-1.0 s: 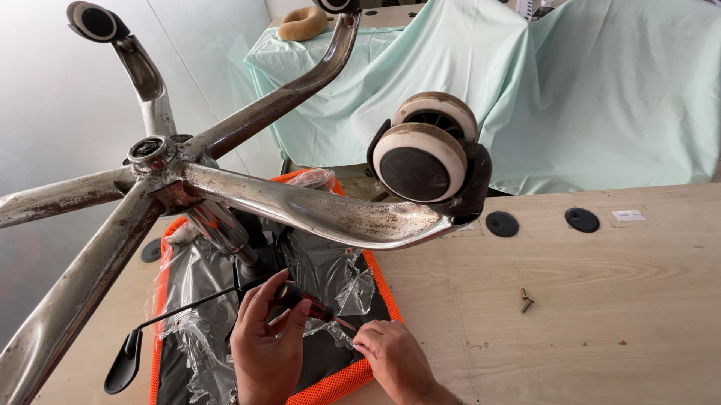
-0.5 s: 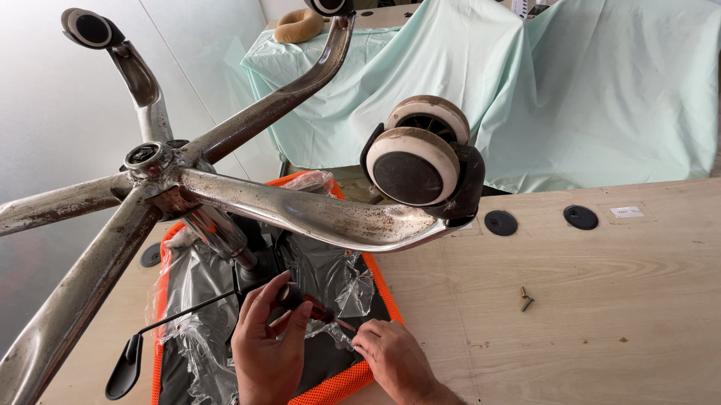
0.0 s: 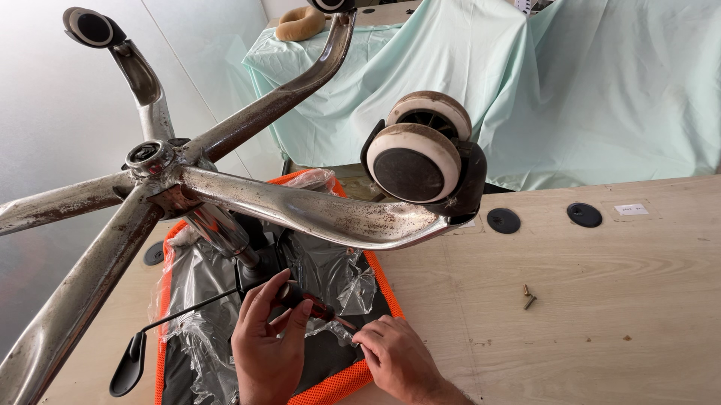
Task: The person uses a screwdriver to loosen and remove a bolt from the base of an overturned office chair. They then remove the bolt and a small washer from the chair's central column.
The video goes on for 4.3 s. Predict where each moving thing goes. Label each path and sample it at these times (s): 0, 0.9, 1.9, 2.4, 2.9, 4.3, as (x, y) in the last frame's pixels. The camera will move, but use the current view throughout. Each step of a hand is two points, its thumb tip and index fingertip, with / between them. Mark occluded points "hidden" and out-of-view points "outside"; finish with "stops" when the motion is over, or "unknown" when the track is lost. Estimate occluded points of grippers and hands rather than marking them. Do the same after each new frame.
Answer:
red and black screwdriver: (312, 305) (292, 314) (290, 319) (291, 317) (300, 308) (345, 312)
small dark bolt: (358, 341) (372, 328) (370, 328) (369, 334) (352, 341) (363, 340)
left hand: (308, 303)/(289, 272) (280, 310)/(258, 278) (279, 317)/(258, 287) (282, 314)/(260, 284) (289, 305)/(268, 272) (346, 312)/(339, 270)
right hand: (361, 348)/(357, 340) (364, 332)/(366, 326) (357, 327)/(360, 323) (357, 332)/(359, 328) (354, 345)/(357, 342) (357, 345)/(361, 338)

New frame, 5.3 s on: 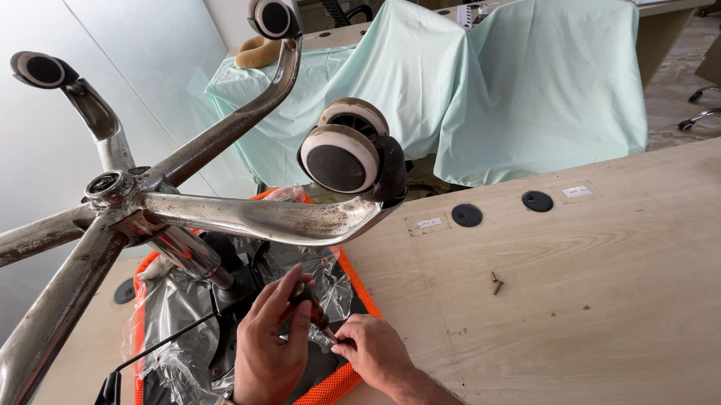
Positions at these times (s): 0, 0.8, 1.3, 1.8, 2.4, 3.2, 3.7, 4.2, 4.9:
red and black screwdriver: (314, 313) (313, 323) (321, 325) (314, 329) (315, 320) (312, 315) (314, 313) (305, 306) (299, 301)
small dark bolt: (341, 343) (340, 345) (342, 344) (335, 347) (335, 345) (338, 343) (337, 340) (331, 327) (330, 323)
left hand: (306, 305)/(303, 272) (317, 315)/(295, 287) (326, 314)/(318, 286) (316, 316)/(297, 288) (309, 307)/(299, 281) (311, 304)/(292, 276) (316, 298)/(300, 271) (295, 292)/(294, 271) (284, 287)/(275, 258)
right hand: (333, 349)/(341, 345) (335, 353)/(334, 344) (337, 351)/(338, 338) (332, 354)/(334, 344) (335, 351)/(336, 345) (335, 350)/(338, 342) (335, 348)/(340, 344) (328, 334)/(331, 328) (326, 330)/(332, 325)

